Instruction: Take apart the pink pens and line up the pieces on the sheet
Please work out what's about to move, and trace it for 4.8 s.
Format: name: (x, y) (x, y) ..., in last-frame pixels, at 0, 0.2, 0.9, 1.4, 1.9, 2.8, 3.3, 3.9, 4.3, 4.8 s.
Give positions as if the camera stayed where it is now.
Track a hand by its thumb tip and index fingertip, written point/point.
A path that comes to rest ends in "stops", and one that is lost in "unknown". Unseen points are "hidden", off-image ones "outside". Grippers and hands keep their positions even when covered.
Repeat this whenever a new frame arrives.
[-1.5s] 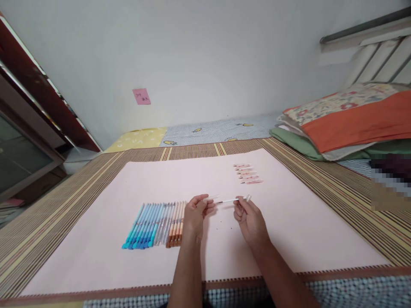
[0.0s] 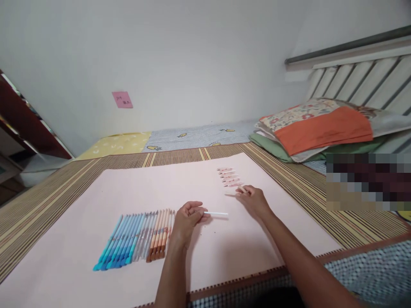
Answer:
translucent pen barrel: (234, 195) (234, 191) (235, 186) stops
white pen refill: (216, 214) (216, 214) (216, 214) (216, 214) (216, 214) (242, 191) (237, 190) stops
right hand: (239, 195)/(238, 195) (238, 192)/(238, 191) (238, 188)/(238, 190) (236, 186)/(236, 188) (236, 190)/(236, 195) (245, 189)/(247, 194) (239, 189)/(240, 192) (237, 188)/(239, 190) (243, 185)/(250, 194) (241, 189)/(245, 188)

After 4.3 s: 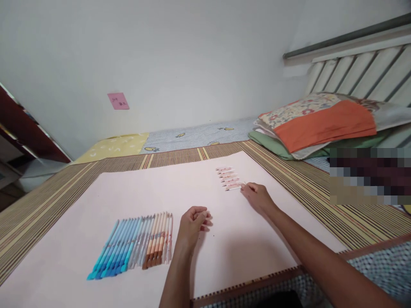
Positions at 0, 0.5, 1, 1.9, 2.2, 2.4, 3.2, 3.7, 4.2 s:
peach pen top piece: (244, 184) (242, 191) (244, 194) (241, 193) (241, 192) (239, 191) stops
right hand: (242, 185)/(249, 194) (240, 189)/(244, 188) (246, 192)/(251, 195) (246, 191)/(244, 192) (245, 191)/(243, 191) (244, 190)/(242, 191) stops

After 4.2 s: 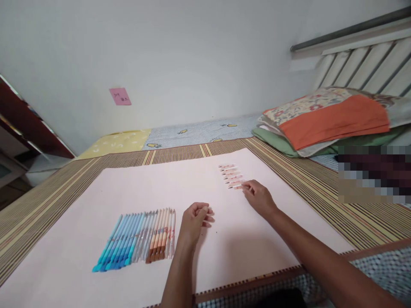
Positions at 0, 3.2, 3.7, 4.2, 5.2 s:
left hand: (210, 205)/(209, 206) (169, 257)/(170, 245) (166, 244)/(168, 245) (167, 243)/(168, 246) (171, 239)/(174, 238)
right hand: (245, 188)/(242, 188) outside outside unknown

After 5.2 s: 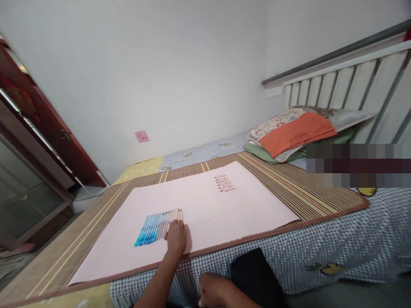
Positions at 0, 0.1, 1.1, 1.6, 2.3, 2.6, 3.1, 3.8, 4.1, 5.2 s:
pink pen with translucent barrel: (181, 220) (181, 220) (187, 219) (196, 214) (199, 202) (198, 210) (201, 205) (207, 204) stops
left hand: (181, 227)/(184, 228) (181, 227)/(183, 226) (186, 227)/(187, 225) (201, 220)/(198, 225) (208, 209)/(208, 210) (205, 207)/(206, 210) (201, 205)/(199, 205) (204, 204)/(203, 207) (199, 201)/(203, 207) (201, 204)/(201, 210)
right hand: outside/(204, 303) outside/(204, 303) outside/(204, 303) outside/(204, 304) (202, 208)/(202, 208) (206, 206)/(206, 211) (209, 197)/(209, 199) (205, 200)/(208, 207) (205, 199)/(208, 205) (208, 200)/(210, 203)

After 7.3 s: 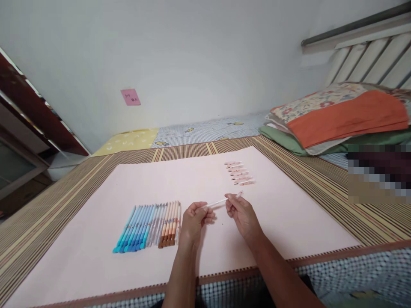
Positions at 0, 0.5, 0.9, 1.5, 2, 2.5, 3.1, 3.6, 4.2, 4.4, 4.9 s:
pink pen with translucent barrel: (213, 205) (213, 204) (200, 202) (220, 208) (243, 190) (244, 187) stops
white pen refill: (220, 203) (224, 200) (230, 205) (229, 202) stops
pink pen top piece: (239, 195) (246, 193) (251, 196) hidden hidden hidden hidden hidden hidden hidden hidden
left hand: (210, 206)/(206, 205) (210, 204)/(205, 204) (200, 200)/(198, 204) (217, 206)/(215, 209) (210, 200)/(210, 203) (207, 199)/(207, 203) stops
right hand: (227, 195)/(226, 197) (233, 192)/(234, 197) (238, 197)/(242, 201) (222, 209)/(218, 208) (246, 191)/(244, 191) (246, 185)/(249, 189) (247, 184)/(251, 189) (247, 185)/(248, 187) (248, 185)/(248, 187) (248, 186)/(248, 188) (233, 202)/(231, 205)

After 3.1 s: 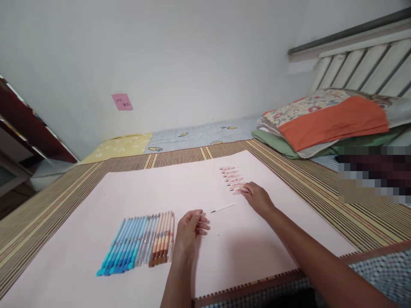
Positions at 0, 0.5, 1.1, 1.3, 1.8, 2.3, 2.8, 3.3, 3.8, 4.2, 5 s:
white pen refill: (223, 208) (223, 208) (223, 208) (223, 208) (223, 211) (241, 202) (243, 196) stops
pink pen top piece: hidden hidden hidden hidden hidden hidden hidden hidden (255, 190) (252, 199) (251, 196)
right hand: (243, 190)/(247, 195) (243, 191)/(244, 193) (243, 192)/(244, 194) (244, 192)/(244, 194) (229, 210)/(227, 214) (248, 201)/(246, 204) (247, 195)/(247, 197) (249, 194)/(247, 196) (252, 187)/(257, 198) (252, 190)/(254, 196) (249, 191)/(256, 196)

